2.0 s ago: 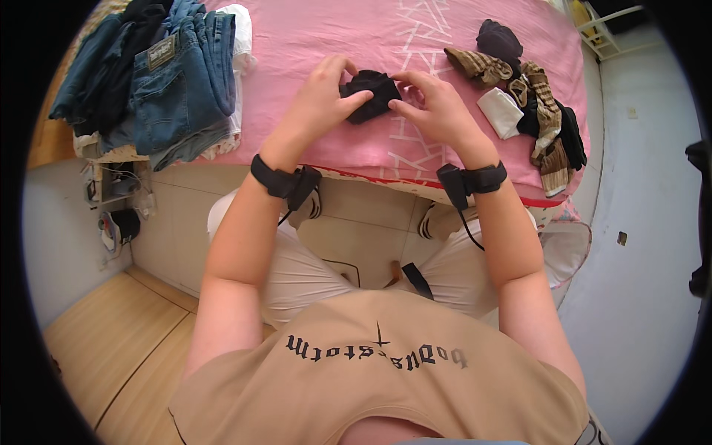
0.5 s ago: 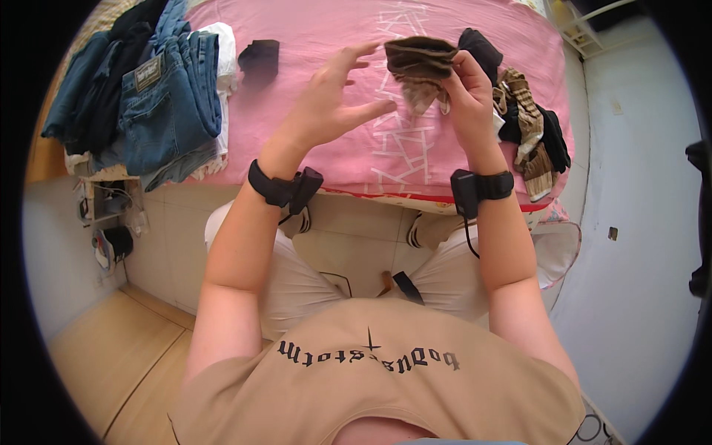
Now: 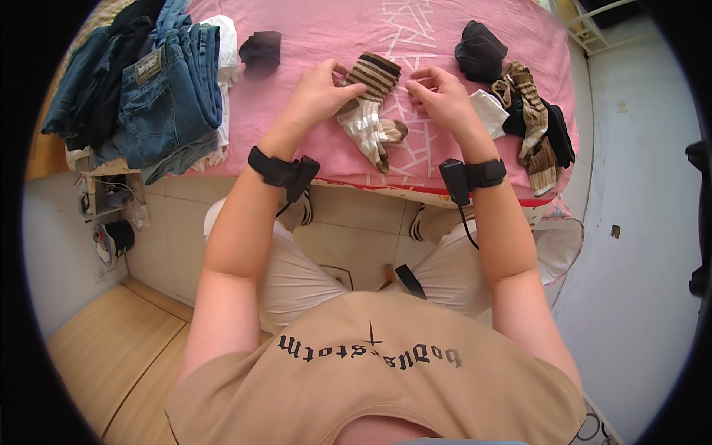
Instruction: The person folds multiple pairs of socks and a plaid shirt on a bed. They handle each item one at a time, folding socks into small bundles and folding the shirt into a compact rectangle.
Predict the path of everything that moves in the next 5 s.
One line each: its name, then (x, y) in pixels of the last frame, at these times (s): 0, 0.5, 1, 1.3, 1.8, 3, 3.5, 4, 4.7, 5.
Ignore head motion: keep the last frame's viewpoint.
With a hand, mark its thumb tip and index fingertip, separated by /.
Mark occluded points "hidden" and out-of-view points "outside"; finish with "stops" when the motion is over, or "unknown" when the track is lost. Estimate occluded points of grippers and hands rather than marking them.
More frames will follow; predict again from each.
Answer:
pair of brown and cream striped socks: (370, 102) (395, 82) (376, 89) (373, 89) (371, 72) (373, 90) (371, 108) (384, 85) (390, 91) (381, 86)
left hand: (355, 84)/(345, 72) (389, 102)/(395, 78) (336, 110)/(324, 98) (328, 118)/(314, 108) (349, 88)/(356, 65) (349, 105)/(344, 110) (361, 80)/(373, 104) (377, 102)/(374, 66) (373, 104)/(397, 49) (365, 90)/(382, 62)
right hand: (402, 86)/(407, 77) (416, 61)/(411, 48) (427, 77)/(437, 68) (421, 80)/(432, 81) (425, 57)/(423, 52) (413, 90)/(420, 80) (382, 128)/(382, 109) (377, 123)/(385, 75) (403, 74)/(401, 62) (384, 101)/(382, 75)

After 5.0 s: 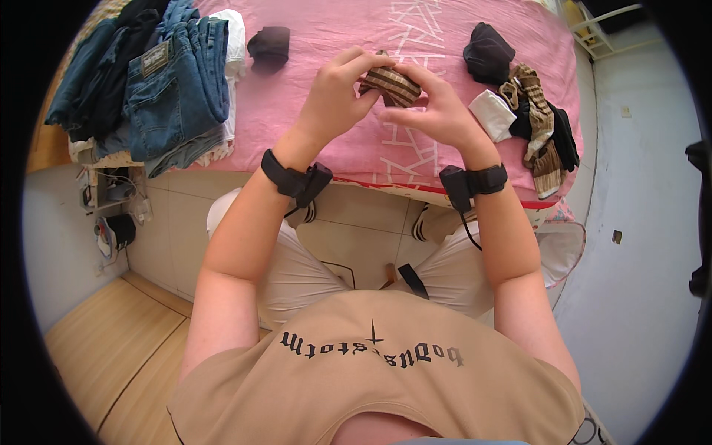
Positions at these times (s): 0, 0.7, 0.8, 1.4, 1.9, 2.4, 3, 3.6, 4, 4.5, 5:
pair of brown and cream striped socks: (390, 85) (280, 85) (282, 87) (274, 89) stops
brown striped sock with dark cuff: (538, 110) (538, 110) (538, 110) (530, 89) (449, 88) (382, 93) (405, 78) stops
brown sock with tan and white cuff: (546, 174) (546, 174) (546, 174) (546, 174) (546, 174) (546, 174) (546, 174) (546, 174) (547, 172) (548, 171) (425, 140)
pair of brown socks with white stripes: (510, 91) (510, 91) (510, 91) (510, 91) (510, 91) (510, 91) (520, 67) (452, 84) (506, 79) (508, 89) (508, 89)
left hand: (374, 88)/(392, 61) (272, 86)/(257, 80) (270, 80)/(255, 72) (284, 63)/(267, 69) (426, 117)/(423, 84) (350, 110)/(338, 84) (401, 110)/(401, 73) (385, 91)/(390, 86) (401, 97)/(420, 75) (402, 108)/(420, 85) (411, 131)/(429, 89)
right hand: (392, 100)/(391, 74) (385, 116)/(384, 107) (389, 111)/(389, 102) (527, 91)/(536, 89) (501, 55)/(463, 34) (430, 79)/(433, 69) (556, 67)/(557, 50) (505, 59)/(491, 46) (558, 60)/(550, 48) (540, 173)/(551, 169) (473, 105)/(468, 95)

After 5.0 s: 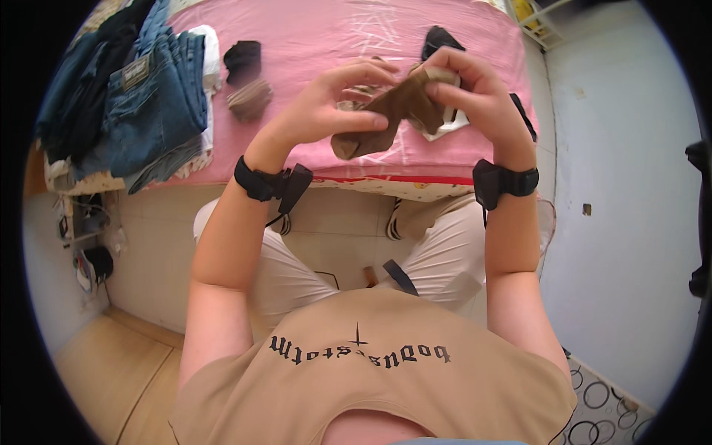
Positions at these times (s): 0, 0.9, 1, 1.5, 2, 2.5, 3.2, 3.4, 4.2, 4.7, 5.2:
brown striped sock with dark cuff: (362, 91) (362, 91) (362, 91) (360, 112) hidden hidden (360, 90) (369, 96) (375, 99) (374, 95) (350, 75)
brown sock with tan and white cuff: (398, 109) (347, 95) (350, 93) (358, 97) (386, 106) (372, 84) (366, 110) (371, 112) (377, 85) (374, 86) (348, 69)
left hand: (381, 119)/(393, 83) (305, 107)/(298, 110) (304, 111)/(295, 113) (323, 113)/(311, 108) (370, 123)/(380, 112) (367, 90)/(366, 59) (343, 71)/(356, 66) (367, 95)/(370, 85) (345, 71)/(363, 76) (365, 88)/(366, 87) (325, 66)/(310, 73)
right hand: (432, 92)/(427, 84) (388, 68)/(390, 67) (395, 62)/(396, 64) (386, 76)/(388, 70) (401, 81)/(404, 57) (374, 89)/(365, 87) (395, 94)/(376, 88) (395, 89)/(376, 79) (392, 91)/(372, 77) (374, 100)/(372, 83) (355, 66)/(352, 68)

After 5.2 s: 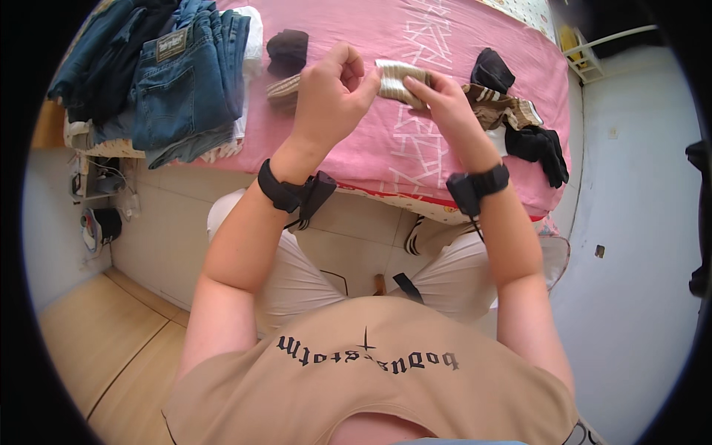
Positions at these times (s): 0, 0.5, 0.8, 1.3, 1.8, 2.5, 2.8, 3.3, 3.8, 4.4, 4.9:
brown striped sock with dark cuff: (400, 89) (333, 74) (330, 52) stops
brown sock with tan and white cuff: (400, 82) (333, 70) (330, 50) stops
pair of brown socks with white stripes: (501, 108) (501, 108) (501, 108) (501, 108) (490, 108) (399, 132) (411, 133) (428, 124) (415, 129) (421, 122) (422, 119)
left hand: (377, 74)/(359, 79) (272, 32)/(266, 50) (312, 36)/(302, 51) (410, 137)/(400, 133) (404, 146)/(397, 138) (359, 104)/(354, 92) (376, 129)/(366, 113) (369, 124)/(359, 112) (366, 114)/(356, 104) (375, 121)/(366, 106) (414, 102)/(416, 94)
right hand: (405, 78)/(400, 78) (335, 61)/(357, 54) (400, 57)/(408, 54) (495, 120)/(501, 97) (491, 110)/(491, 91) (419, 127)/(423, 105) (438, 122)/(443, 107) (456, 116)/(458, 111) (432, 129)/(441, 117) (440, 105)/(442, 93) (445, 94)/(422, 96)

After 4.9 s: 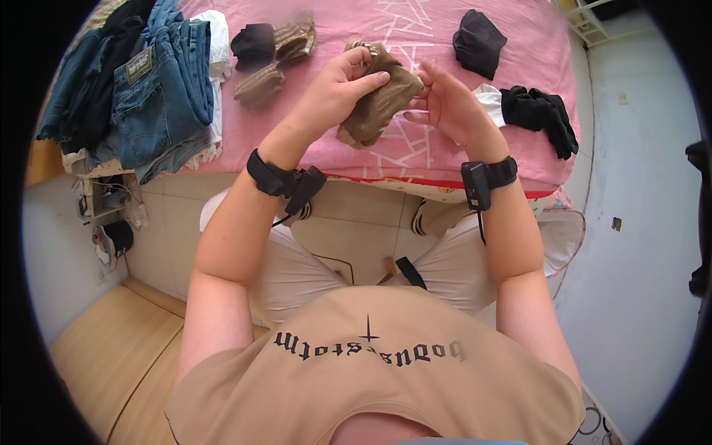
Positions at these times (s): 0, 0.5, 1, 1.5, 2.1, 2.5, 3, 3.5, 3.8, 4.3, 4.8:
pair of brown socks with white stripes: (380, 97) (391, 89) (380, 84) (399, 84) (407, 101) (399, 87) (395, 85) (406, 61) outside outside outside
left hand: (387, 77)/(391, 68) (389, 86)/(389, 61) (372, 74)/(385, 82) (384, 82)/(391, 81) (411, 115)/(416, 100) (395, 86)/(404, 80) (386, 76)/(395, 78) (385, 97)/(374, 76) (367, 134)/(364, 113) (364, 144)/(363, 120) (362, 142)/(363, 122)
right hand: (424, 63)/(400, 69) (402, 82)/(395, 66) (424, 88)/(389, 66) (424, 75)/(412, 39) (406, 84)/(402, 77) (404, 91)/(397, 68) (422, 88)/(400, 70) (418, 63)/(415, 51) outside outside (305, 24)/(331, 26)

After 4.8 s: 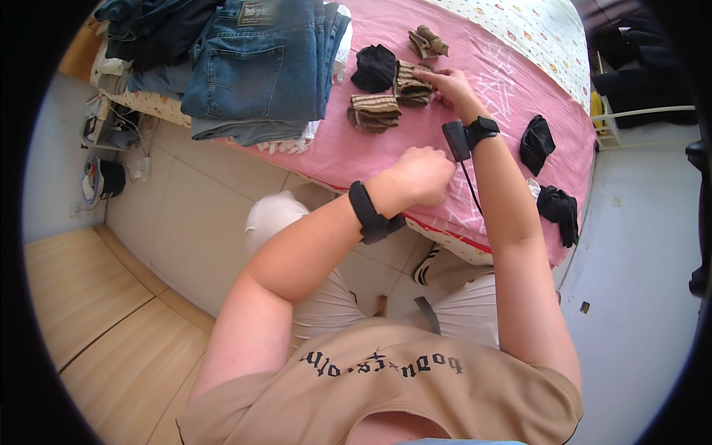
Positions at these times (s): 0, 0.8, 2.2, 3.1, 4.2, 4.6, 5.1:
black sock: (536, 145) (535, 146) (474, 145) (470, 180) (496, 190) stops
black sock: (537, 138) (539, 137) (504, 139) (532, 143) (487, 142) (485, 153) (469, 167)
left hand: (434, 194)/(437, 177) (448, 184)/(449, 167) (422, 156)/(430, 128) (423, 164)/(420, 151) (494, 167)/(492, 122) (480, 160)/(491, 135) (442, 159)/(438, 132)
right hand: (415, 69)/(428, 79) (519, 154)/(537, 142) (509, 143)/(524, 128) (493, 150)/(501, 138) (505, 157)/(495, 146) (489, 180)/(494, 145) (502, 152)/(497, 145)

